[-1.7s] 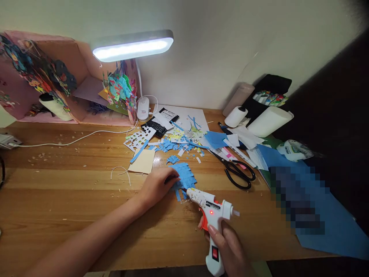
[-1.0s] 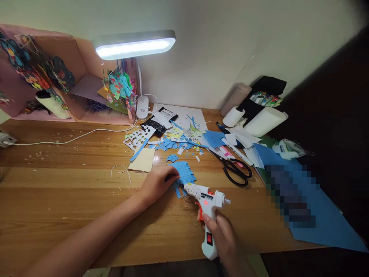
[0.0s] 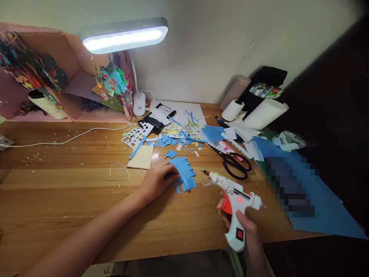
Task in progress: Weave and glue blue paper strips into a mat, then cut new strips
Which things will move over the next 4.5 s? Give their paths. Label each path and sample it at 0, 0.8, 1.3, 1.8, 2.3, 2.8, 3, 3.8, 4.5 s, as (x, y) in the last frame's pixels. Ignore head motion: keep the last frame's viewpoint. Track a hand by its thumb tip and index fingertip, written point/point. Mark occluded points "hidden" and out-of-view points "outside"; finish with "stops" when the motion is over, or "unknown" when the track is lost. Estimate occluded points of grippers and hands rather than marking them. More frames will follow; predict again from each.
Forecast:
white hot glue gun: (239, 202) (239, 195) (239, 195) (238, 196) (214, 200) (213, 199) (213, 198) (233, 202) hidden
left hand: (179, 176)/(178, 176) (180, 179)/(181, 181) (187, 190)/(183, 176) (186, 173)/(182, 176) (182, 169)/(181, 170) (183, 170)/(181, 171) (183, 170)/(180, 171) (184, 173)/(180, 176) (189, 183)/(186, 182)
right hand: (231, 206)/(219, 209) (235, 198)/(219, 195) (234, 197)/(219, 197) (234, 198)/(220, 198) (210, 206)/(204, 206) (209, 204)/(201, 208) (209, 204)/(201, 209) (227, 204)/(215, 209) unknown

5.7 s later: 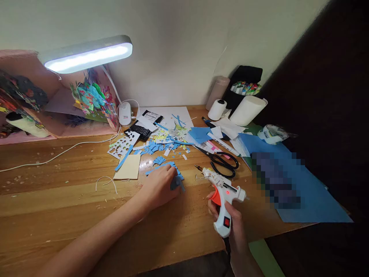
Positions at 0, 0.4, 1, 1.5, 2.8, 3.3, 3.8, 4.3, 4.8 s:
white hot glue gun: (227, 195) (212, 200) (207, 198) (207, 197) (222, 199) (232, 201) (233, 200) stops
blue woven paper mat: (172, 175) (172, 179) (171, 179) (170, 180) (173, 179) (168, 178) (166, 179) (163, 176) (165, 185)
left hand: (177, 185)/(174, 180) (175, 175)/(175, 176) (176, 175)/(175, 177) (176, 174)/(174, 178) (178, 187)/(174, 180) (166, 176)/(157, 167) (163, 178)/(156, 165) (160, 169)/(155, 166) (173, 176)/(173, 163)
right hand: (222, 198)/(210, 197) (207, 206)/(201, 206) (203, 203)/(199, 210) (204, 203)/(198, 209) (217, 203)/(207, 206) (229, 203)/(213, 201) (229, 202)/(214, 202) (232, 206)/(217, 202) (233, 207)/(217, 204)

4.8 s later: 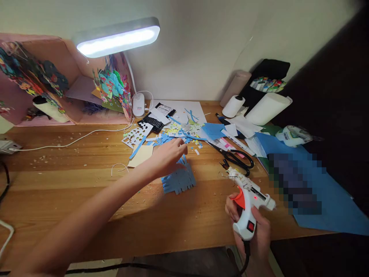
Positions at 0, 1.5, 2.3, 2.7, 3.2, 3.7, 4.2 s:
white hot glue gun: (252, 199) (246, 201) (235, 207) (213, 206) (207, 202) (209, 202) (241, 200)
left hand: (186, 168)/(187, 156) (171, 189)/(177, 186) (175, 179)/(176, 183) (175, 179)/(176, 180) (175, 180)/(175, 181) (176, 181)/(175, 183) (176, 185)/(176, 186)
right hand: (250, 204)/(231, 200) (243, 207)/(226, 202) (230, 212)/(219, 210) (209, 212)/(203, 213) (204, 208)/(200, 220) (205, 208)/(199, 210) (240, 206)/(223, 206)

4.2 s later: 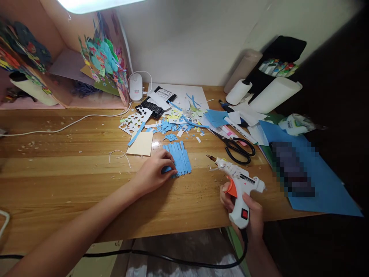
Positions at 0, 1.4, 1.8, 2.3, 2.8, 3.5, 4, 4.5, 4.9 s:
white hot glue gun: (243, 185) (218, 188) (217, 186) (216, 185) (226, 187) (241, 191) (241, 191) (231, 193) (224, 189)
left hand: (177, 172)/(177, 173) (182, 164)/(181, 166) (181, 164)/(180, 166) (181, 165)/(181, 167) (181, 166)/(181, 168) (183, 170)/(183, 170) (191, 175)/(186, 165) (189, 164)/(187, 166) (189, 164)/(186, 165)
right hand: (242, 191)/(224, 191) (215, 194)/(207, 196) (214, 192)/(206, 196) (213, 190)/(206, 198) unknown

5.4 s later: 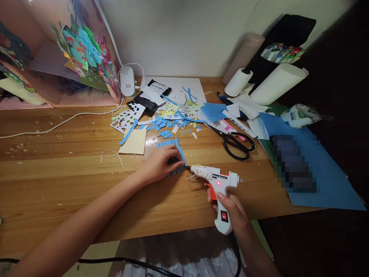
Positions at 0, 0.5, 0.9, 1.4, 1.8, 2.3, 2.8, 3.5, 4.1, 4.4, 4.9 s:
white hot glue gun: (220, 185) (239, 187) (239, 189) (245, 195) (209, 164) (198, 161) (245, 185) (240, 193) (223, 189) (224, 189) (224, 195)
blue woven paper mat: (172, 156) (174, 155) (173, 154) (157, 151) (165, 169) (163, 172) (164, 171) (169, 159) (170, 158) (171, 159) (167, 164)
left hand: (184, 163)/(182, 164) (186, 165)/(184, 166) (185, 169)/(185, 166) (149, 160)/(160, 155) (163, 191)/(169, 171) (142, 176)/(153, 168) (172, 158)/(169, 155) (165, 172)/(157, 158) (167, 161)/(166, 166) (168, 165)/(167, 166) (147, 163)/(162, 167)
right hand: (215, 192)/(208, 193) (234, 191)/(219, 193) (232, 194)/(217, 192) (235, 199)/(225, 184) (202, 172)/(192, 171) (195, 167)/(184, 166) (237, 188)/(221, 180) (233, 198)/(215, 187) (216, 196)/(201, 189) (217, 195)/(201, 189) (210, 200)/(198, 190)

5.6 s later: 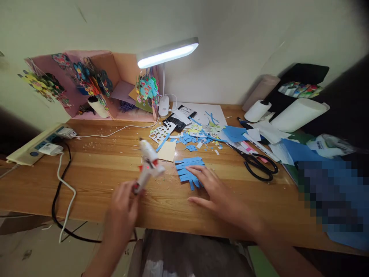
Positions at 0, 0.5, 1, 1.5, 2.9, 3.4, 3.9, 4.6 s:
white hot glue gun: (150, 163) (110, 152) stops
blue woven paper mat: (190, 171) (190, 170) (203, 150) (205, 162) (205, 167) (206, 165) stops
left hand: (140, 190)/(140, 184) (115, 163)/(108, 158) (202, 147)/(199, 148) (206, 159)/(203, 159) (195, 154)/(192, 163) (195, 152)/(197, 146) (201, 158)/(200, 157) (191, 150)/(190, 146)
right hand: (190, 196)/(184, 170) (202, 182)/(196, 176) (230, 141)/(210, 152) (210, 154)/(212, 157) (206, 161)/(215, 168) (209, 158)/(210, 162) (208, 161)/(204, 161) (211, 158)/(207, 157)

